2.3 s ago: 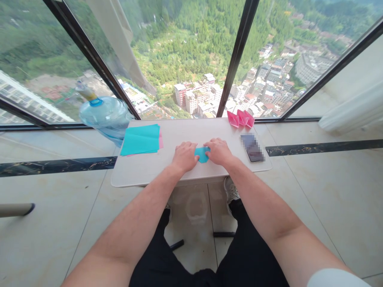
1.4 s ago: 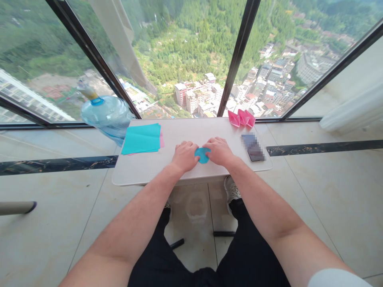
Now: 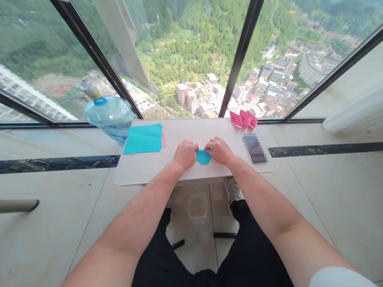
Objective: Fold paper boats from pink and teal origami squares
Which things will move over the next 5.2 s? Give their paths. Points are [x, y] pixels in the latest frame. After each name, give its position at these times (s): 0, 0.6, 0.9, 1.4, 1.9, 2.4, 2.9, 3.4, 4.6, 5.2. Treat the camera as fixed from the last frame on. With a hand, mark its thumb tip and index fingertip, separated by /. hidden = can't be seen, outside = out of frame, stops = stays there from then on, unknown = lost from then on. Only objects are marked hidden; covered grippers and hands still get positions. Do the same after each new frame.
left hand: [195, 151]/[198, 152] [194, 153]/[196, 156] [193, 155]/[196, 157] [199, 160]/[205, 154] [204, 164]/[205, 153] [207, 166]/[205, 153] [208, 167]/[205, 154] [210, 164]/[204, 157] [196, 149]/[195, 142] [193, 153]/[197, 154]
right hand: [207, 150]/[205, 151] [208, 152]/[208, 154] [210, 154]/[207, 155] [212, 156]/[208, 156] [222, 156]/[219, 155] [213, 160]/[208, 154] [211, 161]/[208, 157] [213, 159]/[209, 156] [209, 154]/[208, 155] [209, 152]/[206, 153]

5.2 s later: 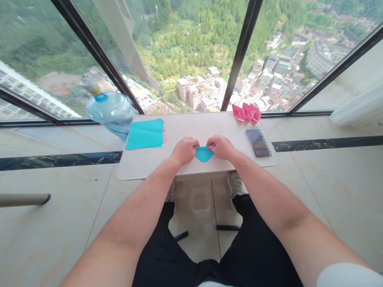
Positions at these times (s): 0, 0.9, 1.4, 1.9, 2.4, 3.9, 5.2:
left hand: [194, 147]/[199, 149] [191, 152]/[195, 153] [205, 161]/[198, 153] stops
right hand: [211, 147]/[208, 148] [217, 150]/[212, 152] [218, 151]/[212, 149] [216, 147]/[215, 149] [220, 150]/[216, 151] [218, 156]/[213, 148] [211, 151]/[209, 150]

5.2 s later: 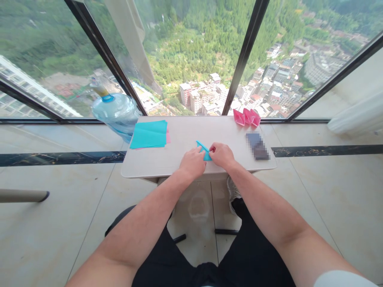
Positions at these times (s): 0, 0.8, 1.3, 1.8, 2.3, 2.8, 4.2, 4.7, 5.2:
left hand: [205, 161]/[205, 155] [209, 164]/[210, 154] [209, 164]/[209, 154] [209, 164]/[208, 153] [209, 164]/[209, 154] [209, 164]/[208, 152] [209, 165]/[207, 148] [211, 161]/[211, 149] [209, 157]/[208, 146]
right hand: [212, 153]/[210, 152] [209, 145]/[208, 147] [208, 146]/[207, 148] [207, 148]/[206, 149] [206, 149]/[205, 152] [206, 150]/[204, 152] [214, 154]/[214, 155] [218, 156]/[218, 156] [228, 152]/[223, 150]

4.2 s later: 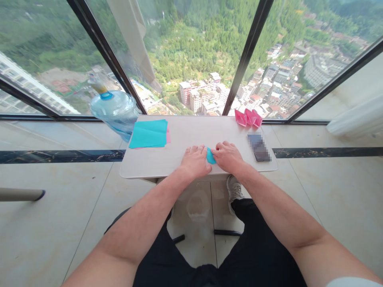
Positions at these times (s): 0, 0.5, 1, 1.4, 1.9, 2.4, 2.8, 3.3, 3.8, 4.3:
folded teal origami paper: [210, 156] [212, 155] [214, 152] [215, 152] [210, 150] [209, 149] [211, 132] [201, 134] [205, 139] [206, 139]
left hand: [210, 166]/[208, 149] [212, 161]/[212, 149] [209, 158]/[209, 146] [212, 160]/[208, 146] [210, 154]/[204, 140] [210, 155]/[204, 139] [204, 144]/[196, 135] [210, 141]/[203, 141] [209, 142]/[202, 136] [210, 143]/[204, 130]
right hand: [215, 155]/[215, 155] [219, 157]/[219, 156] [229, 153]/[224, 151] [225, 150]/[223, 149] [215, 150]/[219, 147] [215, 152]/[218, 146] [218, 142]/[218, 143] [207, 148]/[208, 148] [206, 146]/[205, 145] [206, 145]/[205, 145]

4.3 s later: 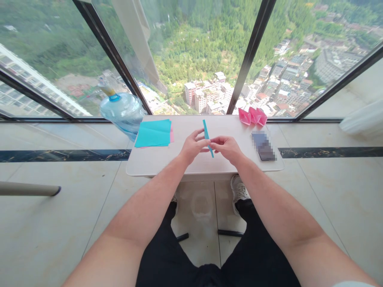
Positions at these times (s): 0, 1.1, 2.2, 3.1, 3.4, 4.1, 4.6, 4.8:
folded teal origami paper: [208, 138] [208, 139] [210, 141] [213, 144] [211, 144] stops
left hand: [212, 141]/[207, 130] [212, 143]/[207, 130] [212, 145]/[209, 131] [210, 149]/[213, 134] [208, 147]/[212, 139] [207, 142]/[208, 135] [206, 142]/[206, 137] [206, 143]/[208, 139]
right hand: [209, 144]/[208, 144] [212, 139]/[212, 141] [213, 140]/[213, 142] [216, 143]/[213, 143] [214, 143]/[210, 143] [217, 144]/[207, 135] [213, 145]/[209, 134] [213, 146]/[208, 134]

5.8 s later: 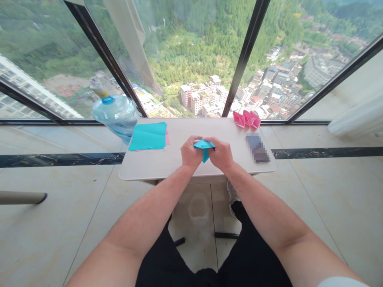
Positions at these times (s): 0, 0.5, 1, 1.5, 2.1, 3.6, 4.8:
left hand: [204, 145]/[203, 140] [209, 142]/[207, 137] [202, 140]/[199, 133] [205, 144]/[206, 138] [205, 146]/[208, 141] [208, 142]/[205, 144] [208, 143]/[206, 145]
right hand: [211, 147]/[203, 140] [211, 144]/[210, 140] [218, 142]/[209, 134] [209, 142]/[208, 140] [208, 144]/[205, 144] [209, 144]/[208, 143] [211, 139]/[212, 141]

